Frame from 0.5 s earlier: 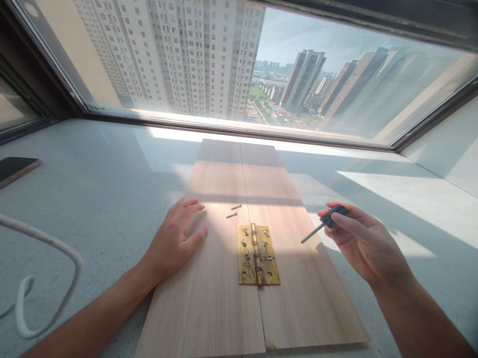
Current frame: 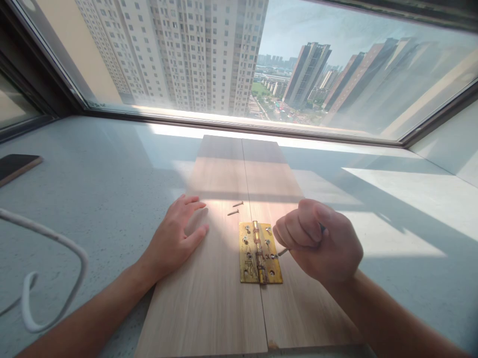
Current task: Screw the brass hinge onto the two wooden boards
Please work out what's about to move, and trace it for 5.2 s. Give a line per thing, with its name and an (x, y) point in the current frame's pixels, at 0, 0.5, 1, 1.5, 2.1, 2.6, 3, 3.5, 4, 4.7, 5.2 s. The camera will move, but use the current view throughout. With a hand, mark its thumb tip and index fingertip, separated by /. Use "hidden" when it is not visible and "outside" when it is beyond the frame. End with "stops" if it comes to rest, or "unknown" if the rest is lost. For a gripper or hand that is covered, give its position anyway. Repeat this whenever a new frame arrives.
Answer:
dark-handled screwdriver: (305, 242) (296, 241) (282, 249) (301, 258) (299, 254) (298, 251) (292, 255) (299, 250) (294, 252) (296, 247) (303, 245)
left hand: (206, 224)/(205, 208) (203, 223)/(204, 206) (319, 267)/(302, 246) (318, 254)/(339, 263) (319, 226)/(298, 254) (341, 240)/(297, 272) (339, 243)/(299, 274) (344, 239)/(299, 272) (332, 229)/(298, 267) (342, 246)/(289, 262) (332, 229)/(303, 259)
right hand: (313, 205)/(320, 240) (298, 226)/(294, 245) (286, 243)/(268, 197) (333, 216)/(316, 214) (322, 218)/(309, 225) (332, 209)/(319, 214) (333, 206)/(321, 211) (328, 207)/(318, 213) (329, 206)/(319, 212) (326, 206)/(316, 212) (325, 208)/(318, 214)

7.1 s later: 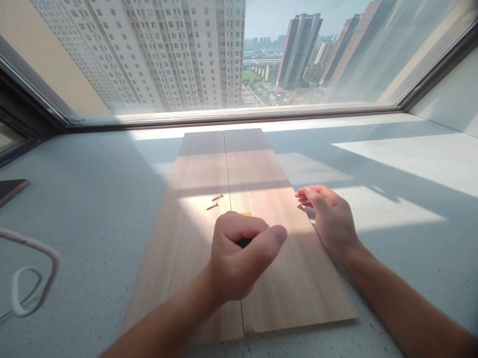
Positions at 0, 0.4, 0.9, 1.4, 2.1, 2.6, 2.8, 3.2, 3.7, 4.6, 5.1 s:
dark-handled screwdriver: (243, 243) (250, 245) (260, 248) (256, 248) (252, 248) (256, 235) (256, 242) (256, 254) (281, 247) (262, 264) (243, 234)
left hand: (281, 223)/(243, 260) (285, 209)/(248, 249) (283, 223)/(261, 263) (269, 213)/(240, 259) (287, 225)/(267, 269) (273, 200)/(253, 240) (263, 200)/(250, 242) (279, 220)/(252, 262) (338, 260)/(270, 266) (313, 252)/(253, 270) (273, 215)/(259, 254)

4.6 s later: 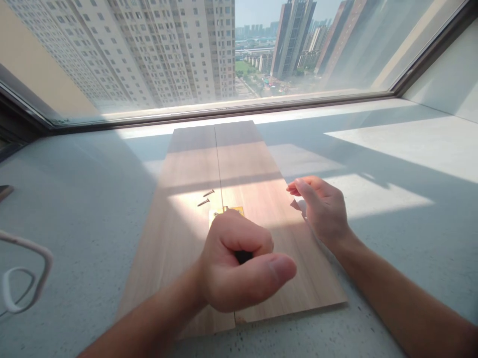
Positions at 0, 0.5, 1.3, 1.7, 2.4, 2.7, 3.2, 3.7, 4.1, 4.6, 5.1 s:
dark-handled screwdriver: (242, 257) (224, 228) hidden hidden (227, 226) (233, 228) (240, 231) (245, 233) (239, 233) (233, 229) (231, 251)
left hand: (290, 242)/(236, 263) (251, 207)/(242, 246) (288, 241)/(233, 257) (235, 188)/(232, 244) unknown

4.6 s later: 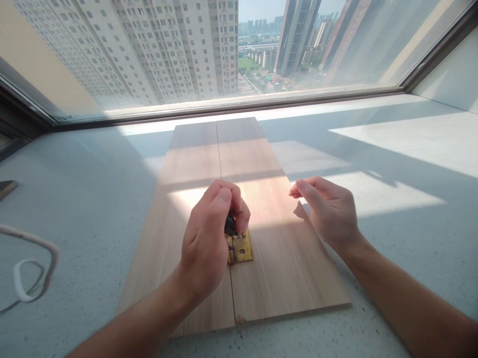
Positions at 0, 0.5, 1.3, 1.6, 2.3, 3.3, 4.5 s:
dark-handled screwdriver: (232, 227) (229, 249) hidden hidden (242, 224) (246, 240) hidden
left hand: (228, 183)/(241, 214) (257, 225)/(238, 265) (256, 207)/(227, 248) (249, 196)/(249, 242) (296, 224)/(234, 242) (284, 220)/(237, 252) (244, 181)/(253, 241)

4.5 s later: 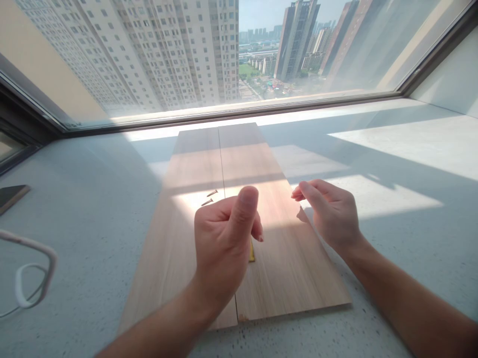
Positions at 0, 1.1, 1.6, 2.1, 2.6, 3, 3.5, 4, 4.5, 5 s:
dark-handled screwdriver: hidden (250, 252) (221, 215) (261, 194) (288, 195) (286, 197) (285, 197) (284, 198) (242, 216) (220, 225)
long metal screw: (207, 202) (207, 202) (207, 202) (207, 202) (206, 199) (199, 216) (211, 255) stops
left hand: (246, 184)/(255, 240) (282, 233)/(261, 268) (219, 186)/(215, 214) (267, 183)/(290, 155) (208, 200)/(208, 203) (194, 218)/(200, 212) (209, 252)/(217, 255) (210, 250)/(213, 256) (206, 253)/(211, 252) (206, 253)/(210, 250)
right hand: (300, 183)/(295, 198) (299, 183)/(295, 198) (297, 186)/(293, 201) (243, 207)/(250, 210) (281, 190)/(280, 191) (278, 192)/(278, 195) (276, 192)/(277, 196) (274, 194)/(276, 196) (216, 223)/(235, 230) (194, 238)/(212, 243)

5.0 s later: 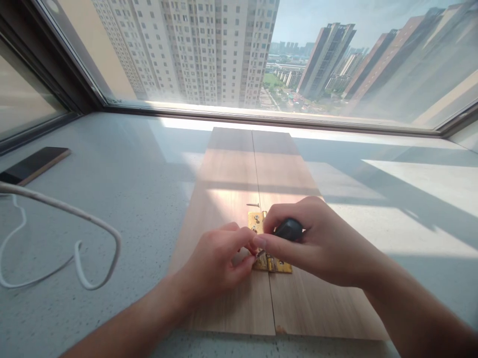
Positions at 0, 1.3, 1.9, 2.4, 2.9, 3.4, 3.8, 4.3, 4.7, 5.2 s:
dark-handled screwdriver: (285, 233) (270, 236) (274, 246) (269, 241) (267, 236) (268, 237) (274, 242) (273, 244) (274, 244) (275, 248)
left hand: (247, 255)/(253, 253) (250, 254)/(254, 252) (251, 256)/(255, 254) (262, 256)/(262, 260) (260, 253)/(261, 264) (258, 254)/(260, 266) (259, 253)/(259, 267) (261, 254)/(261, 272) (264, 254)/(264, 262) (267, 258)/(269, 262)
right hand: (257, 240)/(272, 249) (254, 250)/(267, 252) (264, 257)/(281, 259) (249, 261)/(263, 243) (254, 255)/(271, 247) (259, 247)/(267, 245) (256, 254)/(276, 248) (256, 260)/(279, 252) (253, 260)/(288, 250) (265, 261)/(289, 255)

